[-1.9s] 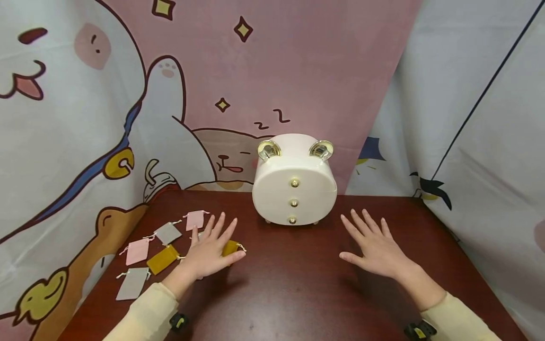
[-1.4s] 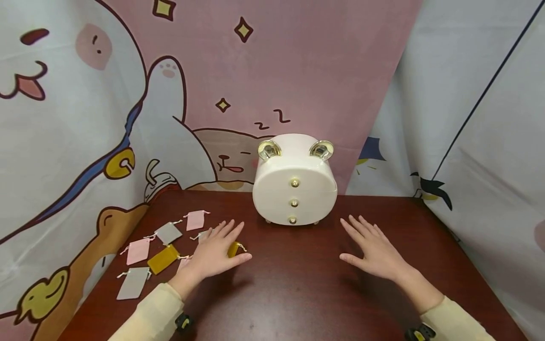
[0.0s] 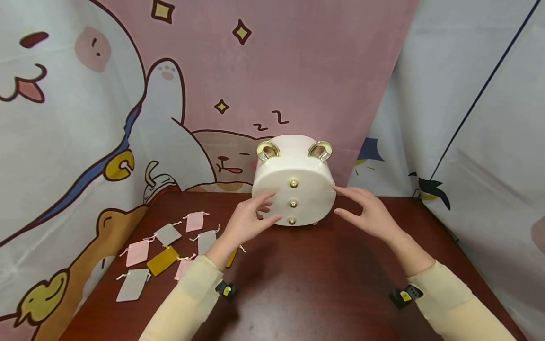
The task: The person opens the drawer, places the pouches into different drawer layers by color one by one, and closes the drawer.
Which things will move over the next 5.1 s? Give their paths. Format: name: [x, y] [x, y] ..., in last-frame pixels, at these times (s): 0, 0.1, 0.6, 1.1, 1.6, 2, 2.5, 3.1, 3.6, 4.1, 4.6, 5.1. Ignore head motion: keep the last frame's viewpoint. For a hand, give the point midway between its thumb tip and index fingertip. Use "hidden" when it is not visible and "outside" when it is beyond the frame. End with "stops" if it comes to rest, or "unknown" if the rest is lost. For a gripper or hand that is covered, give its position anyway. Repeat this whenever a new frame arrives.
white top drawer with gold knob: [294, 180] [294, 180] [294, 180] [294, 180] [295, 181] [295, 182] [295, 190] [296, 198] [296, 204] [296, 209] stops
left hand: [284, 206] [286, 203] [297, 193] [303, 188] [304, 185] [303, 186] [304, 197] [306, 210] [306, 221] [307, 231] [306, 235] [294, 238]
right hand: [342, 202] [342, 197] [338, 176] [333, 166] stops

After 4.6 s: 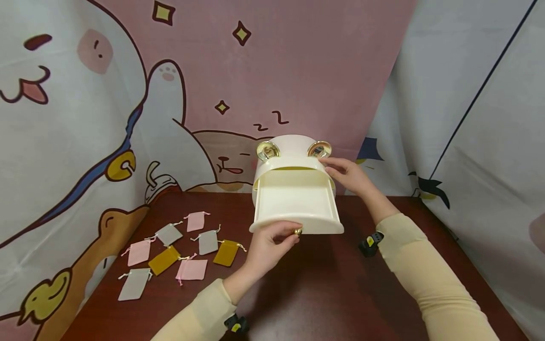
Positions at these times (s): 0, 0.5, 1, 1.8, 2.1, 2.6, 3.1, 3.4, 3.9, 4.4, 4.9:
left hand: [306, 234] [293, 237] [265, 245] [213, 233] [198, 235] [199, 234] [209, 230] [213, 231] stops

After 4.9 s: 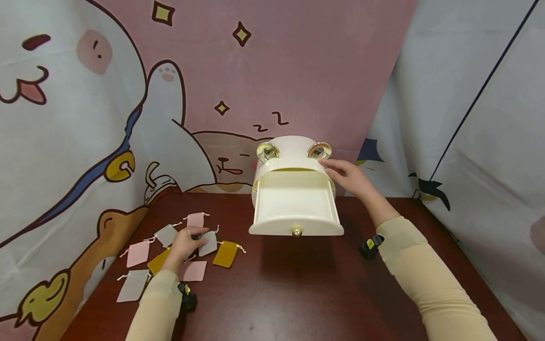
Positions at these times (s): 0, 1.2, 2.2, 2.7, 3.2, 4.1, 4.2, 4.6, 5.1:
gray drawstring pouch: [208, 243] [208, 242] [205, 223] [216, 213] [231, 207] [270, 192] [274, 191] [289, 190] [305, 192]
left hand: [213, 236] [211, 233] [205, 211] [218, 200] [234, 192] [274, 176] [279, 175] [296, 174] [313, 174]

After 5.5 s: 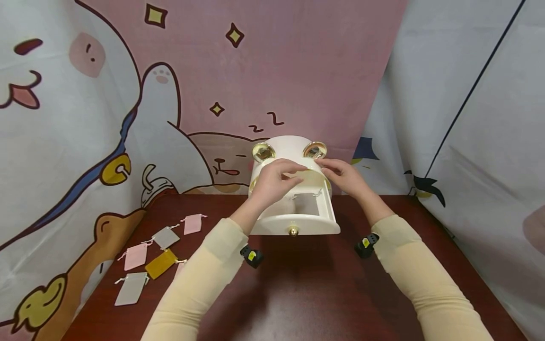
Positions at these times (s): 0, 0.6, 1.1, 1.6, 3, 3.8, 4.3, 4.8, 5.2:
left hand: [310, 173] [283, 177] [260, 181] [239, 193] [176, 216] [167, 226] [166, 228] [168, 232] [167, 235]

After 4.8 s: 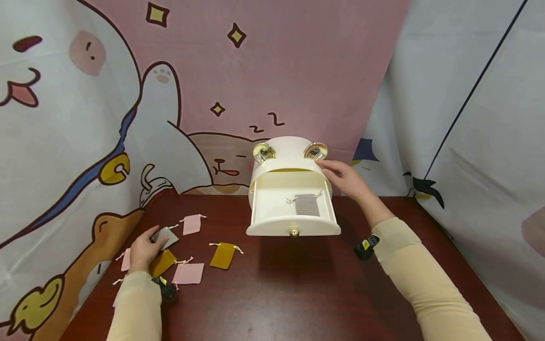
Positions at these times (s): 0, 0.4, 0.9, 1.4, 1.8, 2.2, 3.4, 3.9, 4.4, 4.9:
gray drawstring pouch: [167, 238] [168, 238] [169, 241] [171, 234] [175, 225] [186, 219] [223, 208] [240, 199] [262, 193] [275, 199]
left hand: [167, 233] [166, 235] [165, 236] [167, 224] [171, 214] [183, 207] [226, 194] [244, 184] [267, 177] [282, 182]

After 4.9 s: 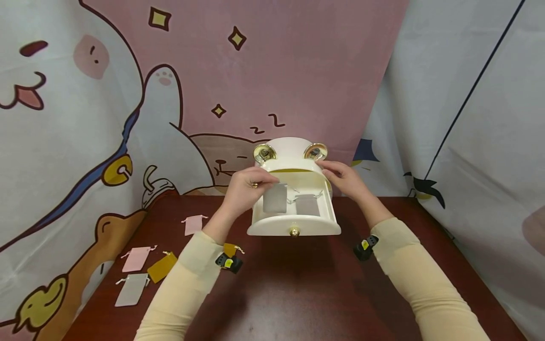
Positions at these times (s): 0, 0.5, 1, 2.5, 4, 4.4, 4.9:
left hand: [282, 182] [286, 181] [272, 194] [174, 230] [144, 270] [145, 274] [146, 278]

